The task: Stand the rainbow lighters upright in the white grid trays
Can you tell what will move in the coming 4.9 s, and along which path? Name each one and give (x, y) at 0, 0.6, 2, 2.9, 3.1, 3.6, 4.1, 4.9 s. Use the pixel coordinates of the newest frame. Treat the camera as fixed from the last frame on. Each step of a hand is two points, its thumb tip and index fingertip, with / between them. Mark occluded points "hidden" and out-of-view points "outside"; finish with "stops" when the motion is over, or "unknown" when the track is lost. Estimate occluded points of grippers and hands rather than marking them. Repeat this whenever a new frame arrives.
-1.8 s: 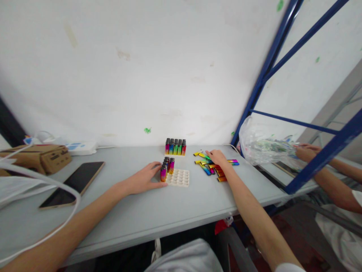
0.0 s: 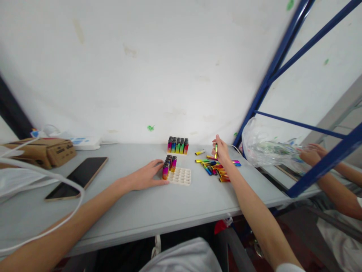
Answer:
green-gold lighter: (216, 150) (196, 158) (187, 157) (173, 166) stops
left hand: (169, 182)/(169, 167) (169, 182)/(169, 167) (169, 182)/(169, 167) (164, 176)/(164, 162) (166, 159)/(171, 143) (193, 161)/(197, 161) (195, 164)/(198, 163) (167, 159)/(168, 151)
right hand: (218, 135)/(214, 143) (192, 154)/(188, 147) (180, 156)/(184, 161) (173, 170)/(184, 174) (182, 160)/(184, 164) (187, 152)/(186, 138) (182, 155)/(182, 140) (209, 154)/(208, 150)

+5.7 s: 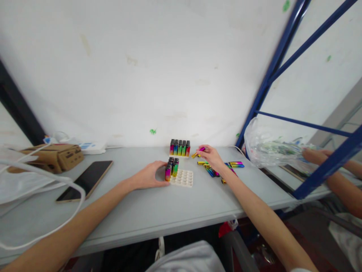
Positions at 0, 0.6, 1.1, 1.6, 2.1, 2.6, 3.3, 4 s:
magenta-gold lighter: (199, 152) (198, 159) (197, 159) (189, 164) (178, 171) (175, 171) stops
silver-gold lighter: (202, 154) (202, 154) (202, 154) (202, 154) (202, 154) (202, 154) (202, 156) (195, 160)
right hand: (197, 151)/(198, 148) (196, 149)/(191, 153) (195, 152)/(198, 163) unknown

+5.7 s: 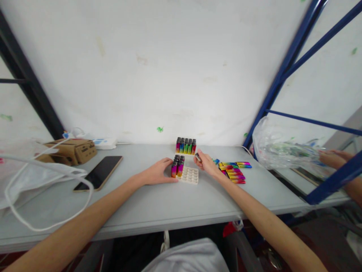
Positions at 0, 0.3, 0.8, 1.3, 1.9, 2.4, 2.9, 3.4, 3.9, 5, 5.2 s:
silver-gold lighter: hidden (193, 163) (183, 172) (180, 171) stops
blue-gold lighter: hidden (216, 162) (216, 162) (216, 162) (216, 162) (209, 150) (204, 156) (204, 156) (198, 154) (188, 162) (187, 162)
green-gold lighter: hidden hidden (207, 163) (207, 163) (207, 163) (207, 163) (207, 163) (207, 163) (207, 163) (207, 163) (203, 156)

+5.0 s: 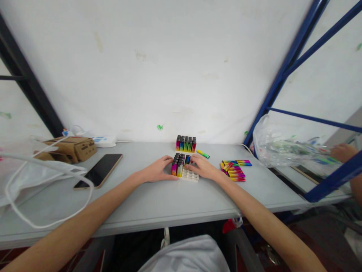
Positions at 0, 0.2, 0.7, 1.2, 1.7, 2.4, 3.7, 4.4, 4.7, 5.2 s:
green-gold lighter: (203, 154) (202, 154) (200, 152) (200, 157) (199, 152) (199, 154) (186, 163) stops
blue-gold lighter: (212, 169) (212, 169) (212, 169) (212, 169) hidden hidden hidden (207, 159) (204, 154) (204, 159)
right hand: (186, 164)/(189, 164) (200, 154)/(197, 154) (204, 153)/(201, 149) (199, 150)/(197, 145) (195, 151)/(194, 157) (194, 153)/(198, 160) (190, 161)/(196, 167) (203, 159)/(203, 156) (201, 157)/(200, 150) (199, 153)/(194, 158)

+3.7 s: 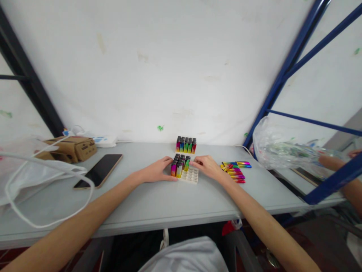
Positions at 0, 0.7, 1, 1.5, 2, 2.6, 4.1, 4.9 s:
blue-gold lighter: hidden (207, 160) (204, 155) (204, 160) (204, 157) (198, 158) (187, 165) (186, 164)
pile of rainbow lighters: (235, 172) (235, 172) (235, 172) (235, 172) (235, 172) (235, 172) (235, 172) (224, 169)
right hand: (190, 162)/(196, 168) (203, 160)/(204, 157) (201, 158)/(201, 151) (199, 154)/(194, 159) (197, 155)/(206, 163) (193, 158)/(195, 165) (184, 168)/(192, 172) (221, 167)/(220, 158)

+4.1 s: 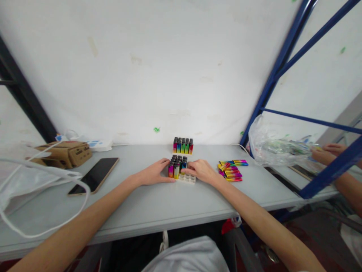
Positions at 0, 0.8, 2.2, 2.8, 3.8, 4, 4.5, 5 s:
red-gold lighter: hidden hidden (202, 146) hidden (198, 152) (196, 156) (185, 167) (183, 169)
pile of rainbow lighters: (231, 170) (222, 168) (207, 168) stops
right hand: (182, 169)/(190, 173) (219, 167)/(218, 158) (203, 139)/(200, 141) unknown

